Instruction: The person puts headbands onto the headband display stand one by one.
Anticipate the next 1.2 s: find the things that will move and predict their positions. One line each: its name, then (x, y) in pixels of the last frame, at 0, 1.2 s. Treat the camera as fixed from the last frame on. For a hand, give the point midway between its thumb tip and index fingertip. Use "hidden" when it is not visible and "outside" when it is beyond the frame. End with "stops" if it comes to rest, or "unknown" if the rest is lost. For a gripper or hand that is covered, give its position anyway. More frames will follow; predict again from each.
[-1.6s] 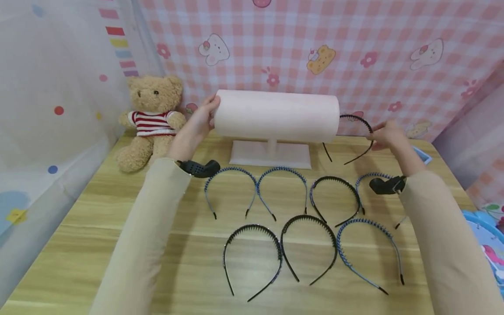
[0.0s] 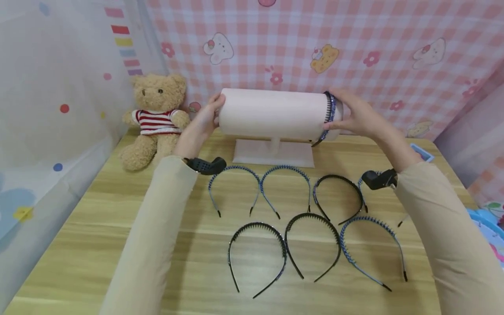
black headband with blue rhinestones: (330, 110) (268, 110)
right hand: (321, 110) (264, 113)

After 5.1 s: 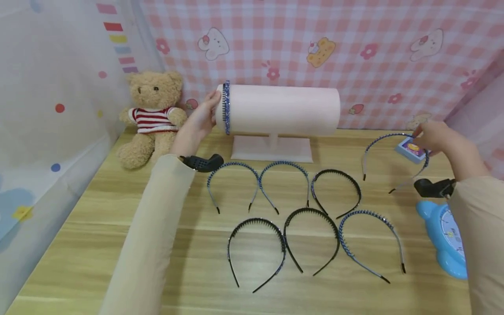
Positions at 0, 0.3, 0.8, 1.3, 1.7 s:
blue toothed headband: hidden (376, 117) (348, 106) (333, 105) (333, 107)

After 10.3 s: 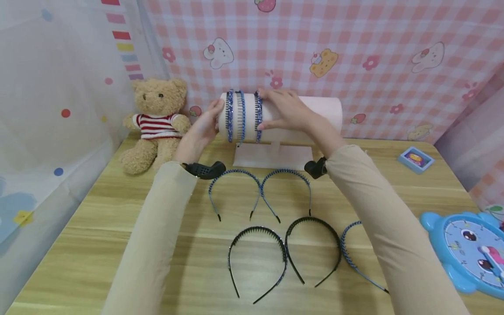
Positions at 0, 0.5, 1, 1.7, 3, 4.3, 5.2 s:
blue toothed headband: (286, 171) (286, 171) (286, 171) (286, 170) (352, 138) (339, 114) (308, 115)
right hand: (257, 111) (252, 111) (260, 110) (289, 167) (348, 146) (331, 110) (298, 115)

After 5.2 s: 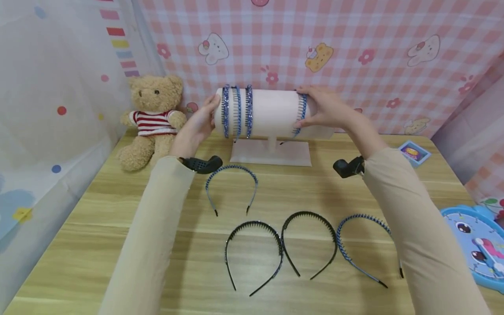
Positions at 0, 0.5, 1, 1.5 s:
blue toothed headband: (302, 110) (283, 110) (266, 110) (264, 110)
right hand: (293, 110) (275, 109) (259, 108) (255, 105)

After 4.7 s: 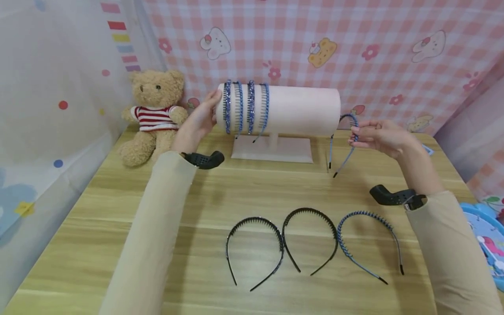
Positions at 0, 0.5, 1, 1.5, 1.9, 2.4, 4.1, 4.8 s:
blue toothed headband: (352, 118) (340, 106) (334, 104) (322, 107) (305, 106) (285, 106) (281, 108) (281, 108)
blue toothed headband: (365, 213) (365, 213) (365, 213) (365, 213) (365, 213) (365, 213) hidden (360, 114)
right hand: (346, 131) (331, 118) (329, 104) (312, 109) (298, 108) (277, 106) unknown

